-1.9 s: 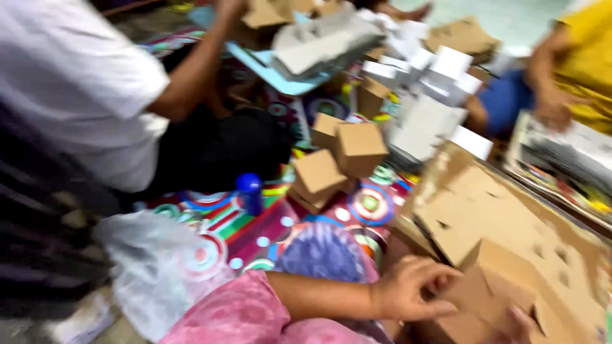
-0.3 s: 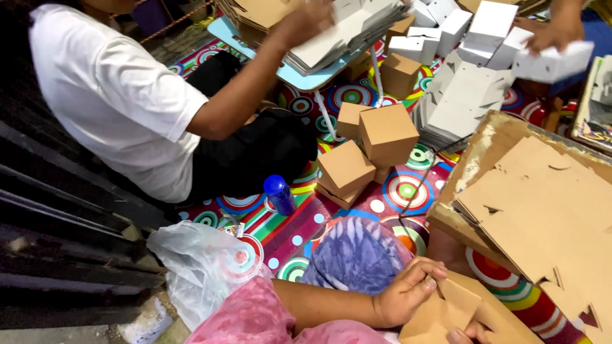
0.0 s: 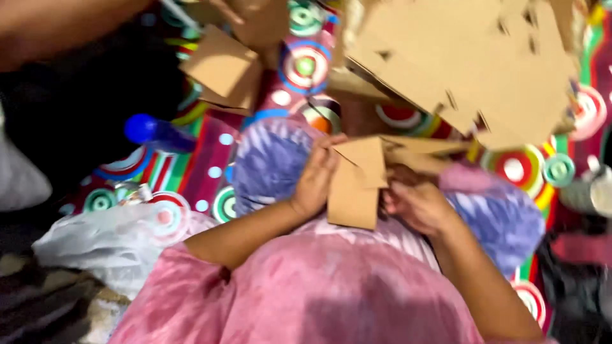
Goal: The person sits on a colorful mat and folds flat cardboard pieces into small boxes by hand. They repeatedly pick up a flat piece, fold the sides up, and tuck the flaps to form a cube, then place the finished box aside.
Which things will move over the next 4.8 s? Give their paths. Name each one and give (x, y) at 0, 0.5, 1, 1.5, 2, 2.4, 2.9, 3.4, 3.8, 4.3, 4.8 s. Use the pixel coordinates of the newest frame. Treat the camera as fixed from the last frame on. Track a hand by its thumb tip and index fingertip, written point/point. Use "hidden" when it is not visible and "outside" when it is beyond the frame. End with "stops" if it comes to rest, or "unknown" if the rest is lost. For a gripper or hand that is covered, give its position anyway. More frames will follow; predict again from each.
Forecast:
brown cardboard box: (361, 180) (367, 184) (367, 178) (363, 181) (361, 187) (349, 149) (305, 150) (317, 188) (311, 183) (317, 187) (316, 184)
left hand: (333, 155)/(344, 143) (340, 161)/(348, 149) (343, 158)/(347, 146) (341, 160)/(345, 150) (330, 156)/(342, 148) (345, 182)/(329, 123) (271, 132)/(283, 137) (296, 159)/(305, 157) (295, 164)/(309, 141) (310, 189)/(325, 174) (315, 184)/(317, 184)
right hand: (387, 182)/(382, 178) (384, 181)/(385, 179) (393, 171)/(393, 169) (379, 177)/(386, 178) (364, 189)/(364, 186) (338, 155)/(341, 157) (395, 155)/(404, 117) (393, 168)/(377, 155) (355, 166)/(349, 151) (369, 147)/(363, 113) (352, 155)/(353, 148)

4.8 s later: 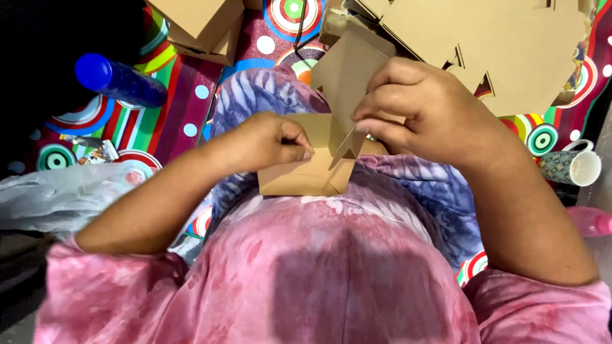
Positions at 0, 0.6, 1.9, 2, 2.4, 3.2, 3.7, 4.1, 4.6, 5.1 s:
brown cardboard box: (310, 155) (308, 161) (294, 153) (301, 155) (300, 125) (290, 124) (284, 123) (277, 125) (270, 140) (287, 148)
left hand: (307, 154)/(308, 153) (312, 144)/(314, 143) (310, 137)/(316, 134) (311, 144)/(317, 138) (292, 178)/(295, 149) (300, 165)/(284, 121) (293, 157)/(270, 117) (296, 158)/(263, 112) (291, 144)/(259, 87) (294, 136)/(295, 95)
right hand: (356, 124)/(358, 116) (319, 142)/(328, 134) (314, 168)/(302, 161) (313, 142)/(293, 116) (324, 108)/(318, 90) (321, 120)/(318, 78) (337, 110)/(316, 111) (305, 118)/(290, 103) (294, 133)/(285, 103) (311, 124)/(313, 106)

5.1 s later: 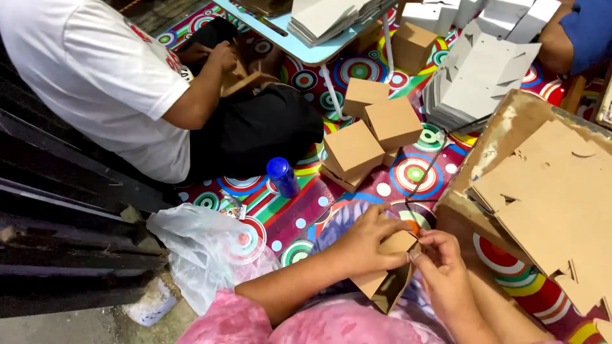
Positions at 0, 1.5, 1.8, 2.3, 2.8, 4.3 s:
brown cardboard box: (390, 266) (396, 249) (390, 242) (395, 244) (386, 239) (418, 264)
left hand: (404, 258)/(415, 230) (394, 248)/(398, 209) (388, 242)/(388, 206) (388, 242)/(388, 208) (382, 228)/(381, 201) (392, 267)/(393, 217)
right hand: (415, 256)/(422, 244) (428, 228)/(431, 212) (409, 257)/(424, 228) (417, 254)/(424, 227) (388, 265)/(400, 228) (475, 258)/(461, 248)

